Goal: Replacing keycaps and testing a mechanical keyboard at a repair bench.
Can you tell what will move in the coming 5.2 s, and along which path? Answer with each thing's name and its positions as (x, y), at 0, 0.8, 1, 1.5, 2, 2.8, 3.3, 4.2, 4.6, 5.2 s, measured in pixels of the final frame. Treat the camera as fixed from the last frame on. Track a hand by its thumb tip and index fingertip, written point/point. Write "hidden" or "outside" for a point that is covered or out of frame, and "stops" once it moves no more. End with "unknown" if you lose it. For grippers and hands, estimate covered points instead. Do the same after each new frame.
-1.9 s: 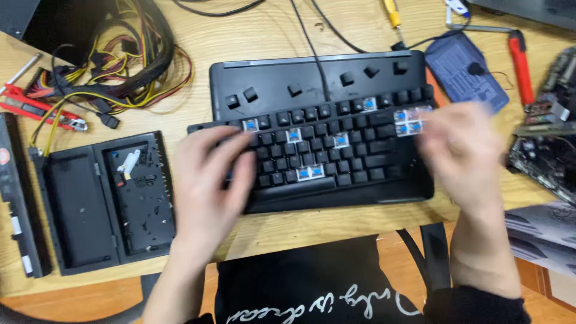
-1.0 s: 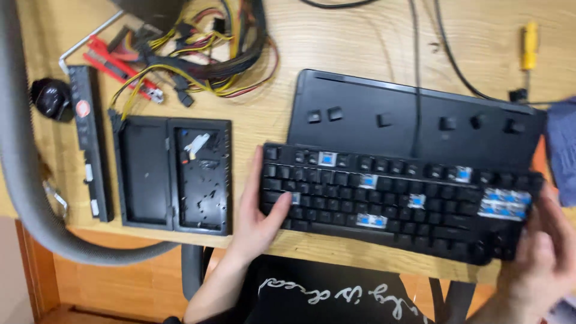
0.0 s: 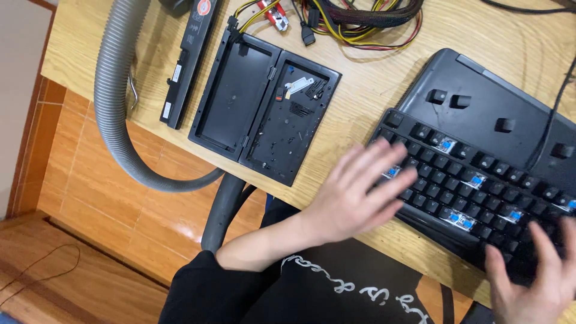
black mechanical keyboard: (483, 198) (483, 198) (483, 198) (483, 198) (483, 198) (481, 169) (465, 165) (475, 167) (475, 166) (482, 169)
left hand: (401, 208)/(408, 166) (441, 251)/(460, 231) (432, 246)/(451, 227) (442, 217)/(464, 195) (422, 188)/(439, 159) (391, 136)/(395, 99) (389, 147)/(392, 104) (393, 149)/(395, 109) (389, 144)/(395, 102) (394, 145)/(397, 102)
right hand: (495, 251)/(535, 238) (464, 237)/(480, 224) (472, 238)/(483, 230) (459, 231)/(493, 216) (527, 247)/(572, 238) outside outside outside outside outside

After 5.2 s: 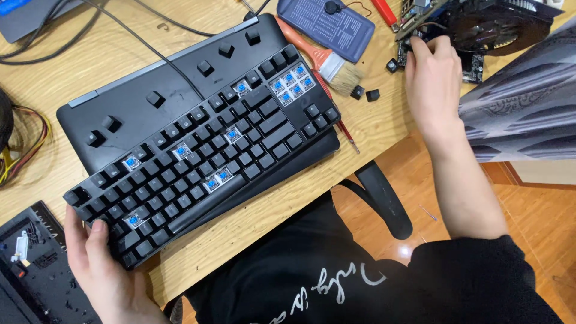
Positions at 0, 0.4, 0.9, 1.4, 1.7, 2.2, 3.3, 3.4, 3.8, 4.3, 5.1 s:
black mechanical keyboard: (203, 157) (204, 156) (208, 156) (208, 155) (206, 154) (222, 160) (223, 161) (222, 160) (208, 152) stops
black keycap: (373, 95) (373, 95) (373, 95) (373, 95) (373, 106) (291, 153) (107, 199) hidden hidden hidden hidden
black keycap: (357, 92) (357, 92) (357, 92) (357, 92) (357, 92) (357, 92) (357, 92) (357, 92) (357, 92) (372, 94) (237, 95)
black keycap: hidden hidden (380, 74) (379, 91) (379, 91) (379, 91) (379, 91) (379, 91) hidden hidden hidden
left hand: (100, 223)/(74, 195) (97, 221)/(73, 193) (100, 218)/(78, 191) (98, 218)/(76, 193) (97, 220)/(73, 196) (111, 218)/(75, 193) (114, 220)/(89, 190) (113, 217)/(83, 191) (145, 221)/(133, 201) (150, 219)/(142, 201) (162, 217)/(153, 203)
right hand: (414, 56)/(416, 44) (415, 53)/(416, 49) (388, 68)/(387, 62) (395, 91)/(391, 79) (373, 112)/(381, 88) (327, 139)/(336, 125) (207, 172)/(188, 160) (228, 137)/(206, 124) (374, 77)/(374, 70) (373, 104)/(380, 85) (265, 93)/(258, 81)

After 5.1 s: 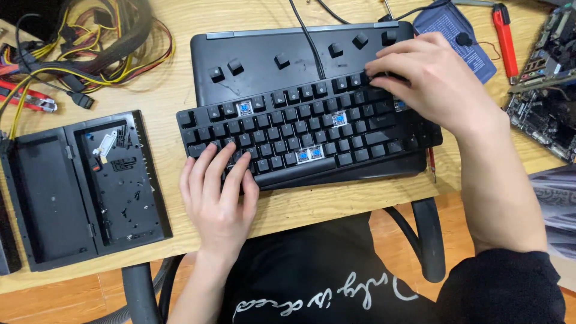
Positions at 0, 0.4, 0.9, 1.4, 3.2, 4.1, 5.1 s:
black keycap: hidden hidden (480, 110) (438, 176) (301, 161) hidden hidden
black keycap: (496, 111) (496, 111) (496, 111) (496, 111) hidden (422, 149) (264, 179)
left hand: (244, 171)/(244, 155) (246, 171)/(247, 157) (242, 170)/(244, 156) (292, 186)/(292, 170) (316, 185)/(302, 163) (319, 188)/(322, 167) (269, 195)/(271, 172)
right hand: (376, 85)/(374, 71) (402, 95)/(382, 80) (474, 120)/(488, 105) (450, 182)/(439, 165) (486, 136)/(486, 123) (433, 156)/(434, 144) (340, 197)/(344, 179)

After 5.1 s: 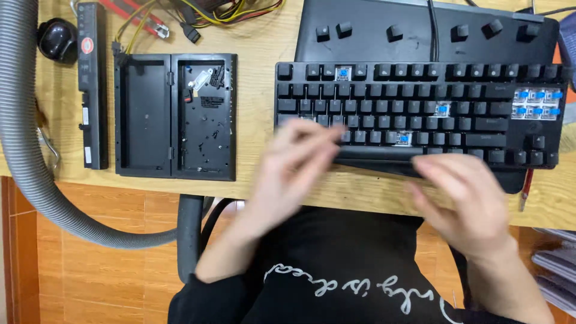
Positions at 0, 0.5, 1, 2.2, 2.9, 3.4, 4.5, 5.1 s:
black keycap: outside outside outside (552, 111) (440, 101) (444, 103) hidden hidden
black keycap: (340, 137) (308, 114) hidden hidden hidden hidden hidden hidden
left hand: (337, 157)/(346, 133) (307, 123)/(306, 110) (317, 141)/(310, 117) (311, 146)/(299, 117) (313, 151)/(301, 120) (312, 144)/(302, 110) (377, 51)/(377, 24) (455, 65)/(436, 48)
right hand: (409, 180)/(424, 160) outside outside (559, 123)/outside (451, 112)/(458, 94) (447, 118)/(449, 107) outside (470, 56)/(477, 48)

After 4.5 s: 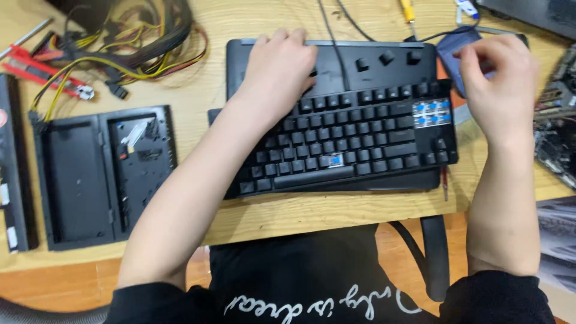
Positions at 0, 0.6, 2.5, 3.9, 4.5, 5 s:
black keycap: (410, 40) (410, 40) hidden (384, 148) hidden hidden
left hand: (310, 83)/(305, 61) (374, 93)/(357, 78) (305, 123)/(311, 108) (353, 195)/(357, 169) (343, 132)/(348, 85) (297, 132)/(296, 110)
right hand: (464, 60)/(461, 61) (385, 82)/(390, 74) unknown

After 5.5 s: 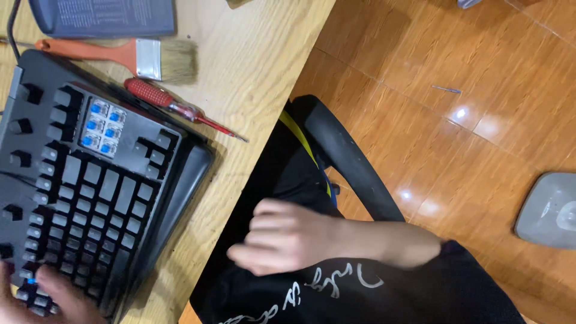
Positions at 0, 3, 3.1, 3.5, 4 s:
left hand: (56, 286)/(29, 276) (246, 231)/(251, 226) (246, 231)/(251, 226) (211, 294)/(209, 261) (303, 201)/(290, 185)
right hand: (245, 260)/(239, 247) (513, 32)/(535, 8) (537, 6)/outside outside outside

